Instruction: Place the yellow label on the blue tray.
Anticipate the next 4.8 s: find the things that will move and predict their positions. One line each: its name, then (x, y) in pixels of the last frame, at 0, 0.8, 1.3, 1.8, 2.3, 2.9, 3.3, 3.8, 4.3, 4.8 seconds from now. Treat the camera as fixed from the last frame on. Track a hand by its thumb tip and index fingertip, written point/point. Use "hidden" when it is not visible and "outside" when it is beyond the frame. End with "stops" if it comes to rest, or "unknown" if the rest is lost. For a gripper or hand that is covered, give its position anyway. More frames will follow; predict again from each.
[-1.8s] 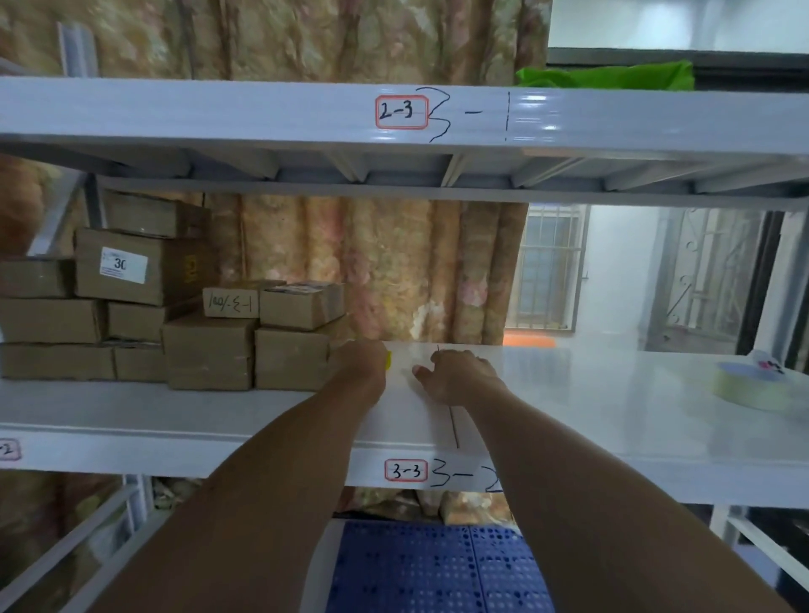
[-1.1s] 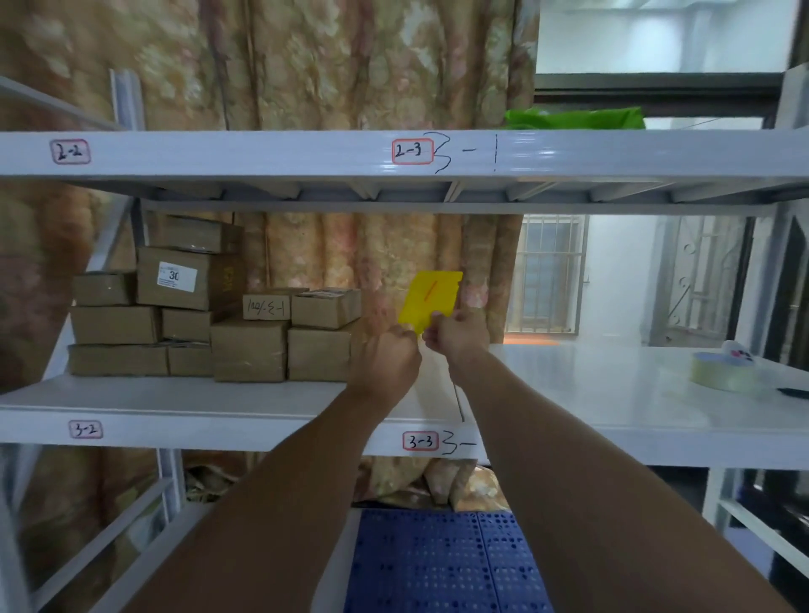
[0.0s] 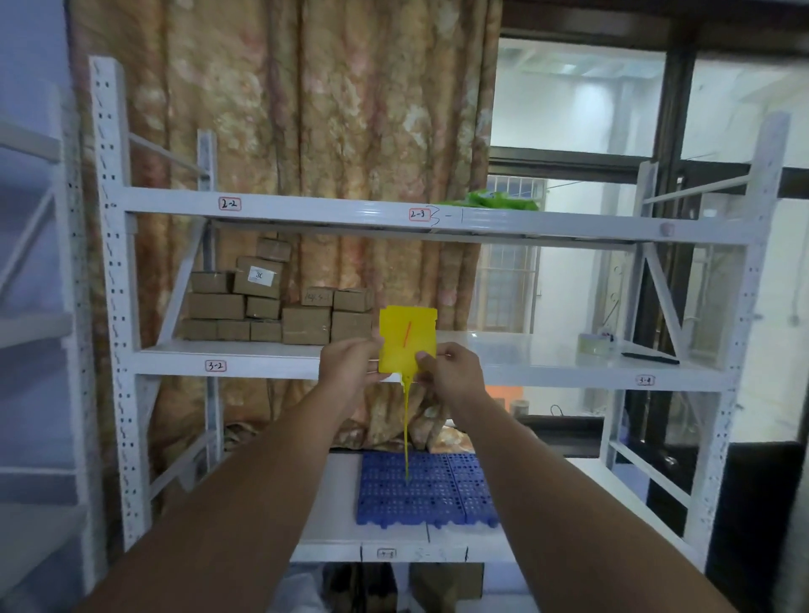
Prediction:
yellow tag marked 1: (407, 339) (415, 397) (433, 439) (404, 443) (393, 451) (378, 501) stops
yellow tag marked 2: hidden hidden hidden hidden (375, 458) (336, 504) (345, 498) (346, 497) (400, 443) (468, 446)
left hand: (383, 346)/(383, 348) (394, 405)/(392, 400) (408, 426)/(408, 421) (382, 447)/(384, 447) (355, 464)/(359, 464) (313, 518)/(315, 516) (322, 511)/(325, 509) (323, 509)/(325, 507) (377, 455)/(375, 455) (444, 453)/(444, 450)
right hand: (417, 354)/(424, 360) (427, 414)/(443, 417) (448, 450)/(455, 450) (426, 435)/(426, 441) (413, 446)/(413, 444) (398, 493)/(395, 496) (393, 490)/(393, 497) (394, 483)/(391, 492) (418, 446)/(427, 452) (486, 443)/(491, 447)

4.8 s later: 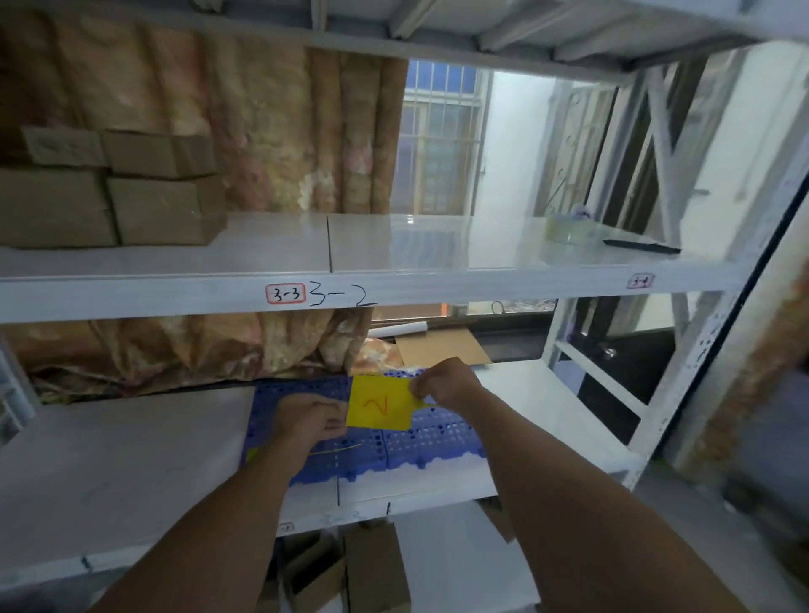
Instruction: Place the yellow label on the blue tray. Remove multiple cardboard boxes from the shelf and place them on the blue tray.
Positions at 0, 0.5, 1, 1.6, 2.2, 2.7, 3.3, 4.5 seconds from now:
yellow tag marked 2: (380, 403) (444, 399) (421, 431) (414, 437) (414, 435) (428, 432) hidden hidden
left hand: (344, 413)/(343, 410) (412, 412)/(416, 408) (388, 448)/(393, 451) (380, 440)/(382, 447) (381, 426)/(380, 437) (379, 380)/(344, 372) (241, 407)/(217, 392) outside
right hand: (410, 389)/(418, 391) (462, 383)/(469, 386) (441, 416)/(443, 421) (430, 423)/(433, 425) (425, 411)/(429, 415) (397, 374)/(396, 359) (262, 404)/(288, 376) outside

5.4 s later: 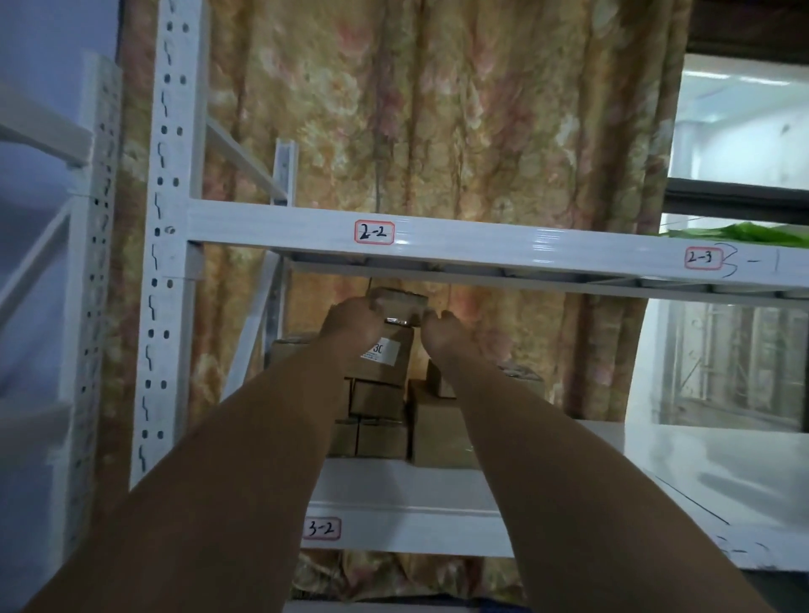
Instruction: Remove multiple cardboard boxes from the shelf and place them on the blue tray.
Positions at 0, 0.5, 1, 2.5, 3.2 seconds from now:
small cardboard box with white label: (399, 306) (411, 308) (504, 331) outside outside
left hand: (377, 297)/(378, 322) (391, 308)/(389, 303) (489, 326)/(484, 339) outside outside
right hand: (432, 309)/(438, 316) (445, 310)/(441, 305) (541, 316)/(540, 335) outside outside

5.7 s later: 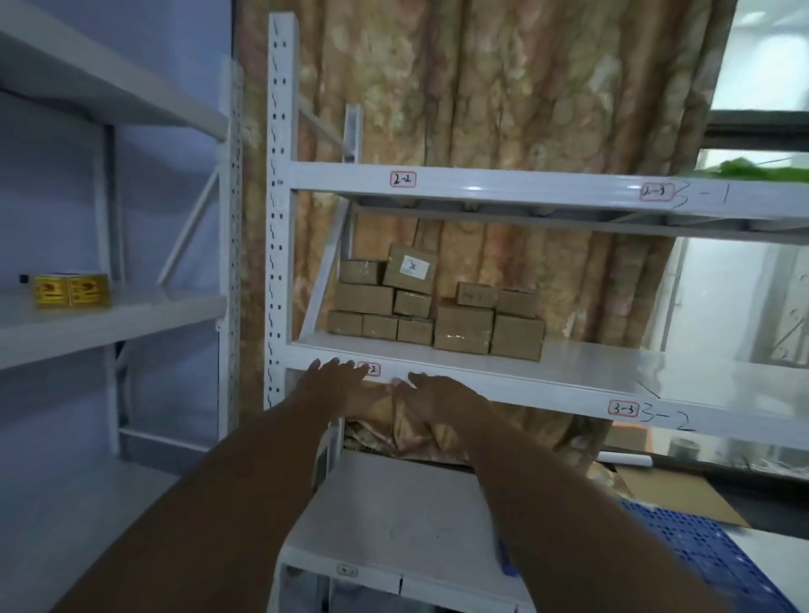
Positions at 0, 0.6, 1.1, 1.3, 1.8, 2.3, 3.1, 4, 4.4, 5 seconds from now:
small cardboard box with 4-4 label and orange sticker: (360, 270) (360, 270) (360, 270) (353, 269) (346, 270) (348, 248) (382, 273) (703, 443) outside (636, 497)
left hand: (392, 388)/(365, 367) (385, 304)/(375, 302) (367, 268)/(357, 283) (355, 260)/(346, 264) (343, 256)/(340, 266) (339, 260)/(337, 263) (372, 286)/(363, 282) (671, 443)/(657, 444) (768, 561)/(749, 561) (611, 500)/(604, 509)
right hand: (395, 383)/(412, 375) (388, 302)/(407, 305) (384, 260)/(390, 262) (365, 260)/(371, 263) (357, 264)/(361, 272) (361, 246)/(365, 259) (412, 288)/(409, 289) (749, 468)/(747, 489) outside (665, 513)/(661, 520)

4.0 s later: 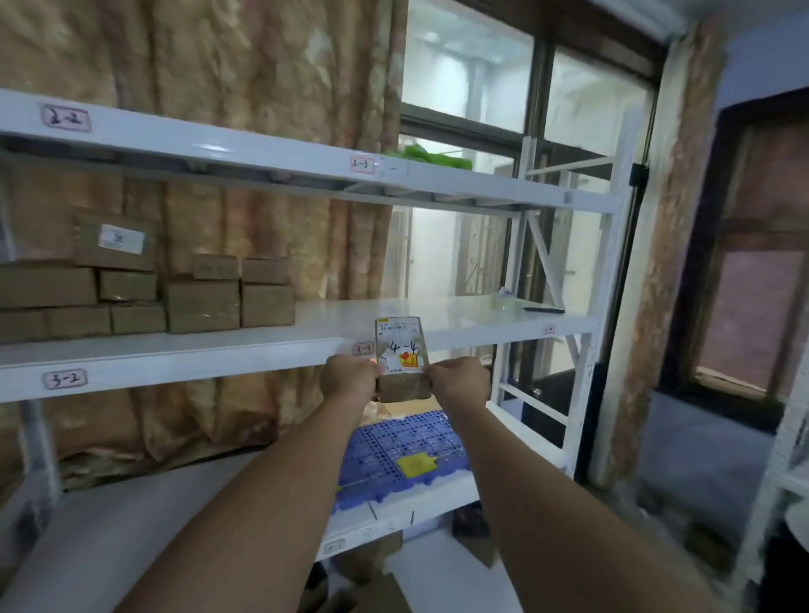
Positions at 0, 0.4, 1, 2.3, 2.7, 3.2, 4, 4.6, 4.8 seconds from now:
small cardboard box with 4-4 label and orange sticker: (402, 358) (464, 416) (376, 418) (328, 439) (323, 439) (324, 439) (330, 441) stops
left hand: (385, 364)/(377, 368) (450, 423)/(440, 428) (366, 423)/(361, 432) (326, 444)/(324, 446) (321, 445)/(314, 441) (323, 442)/(315, 446) (284, 416)/(255, 411) (109, 411)/(71, 416) (42, 389)/(2, 371)
right hand: (427, 366)/(428, 381) (489, 418)/(490, 430) (399, 418)/(398, 424) (349, 441)/(349, 450) (346, 437)/(346, 448) (348, 438)/(348, 446) (296, 422)/(298, 413) (140, 408)/(156, 399) (73, 372)/(94, 354)

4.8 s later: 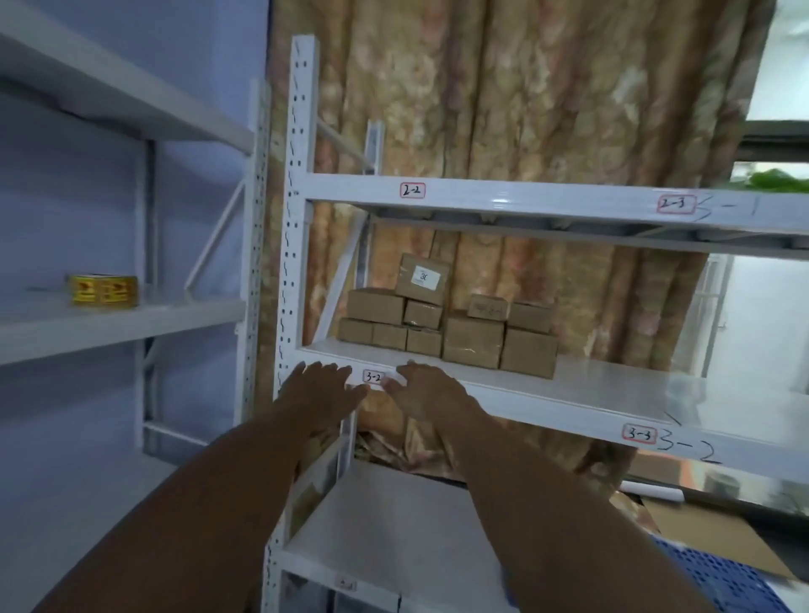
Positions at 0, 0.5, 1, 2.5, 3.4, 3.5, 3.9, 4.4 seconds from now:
larger cardboard box with white 36 sticker: (422, 278) (422, 278) (422, 278) (457, 280) (636, 466) (679, 488) (778, 538) outside
left hand: (366, 385)/(350, 365) (359, 324)/(345, 328) (389, 287)/(388, 290) (426, 276)/(430, 285) (574, 427)/(578, 441) (612, 450)/(613, 462) (704, 476)/(703, 491) outside/(771, 604)
right hand: (384, 378)/(397, 367) (363, 308)/(383, 309) (411, 276)/(427, 266) (479, 277)/(480, 283) (672, 466)/(691, 502) (707, 482)/(739, 522) outside outside

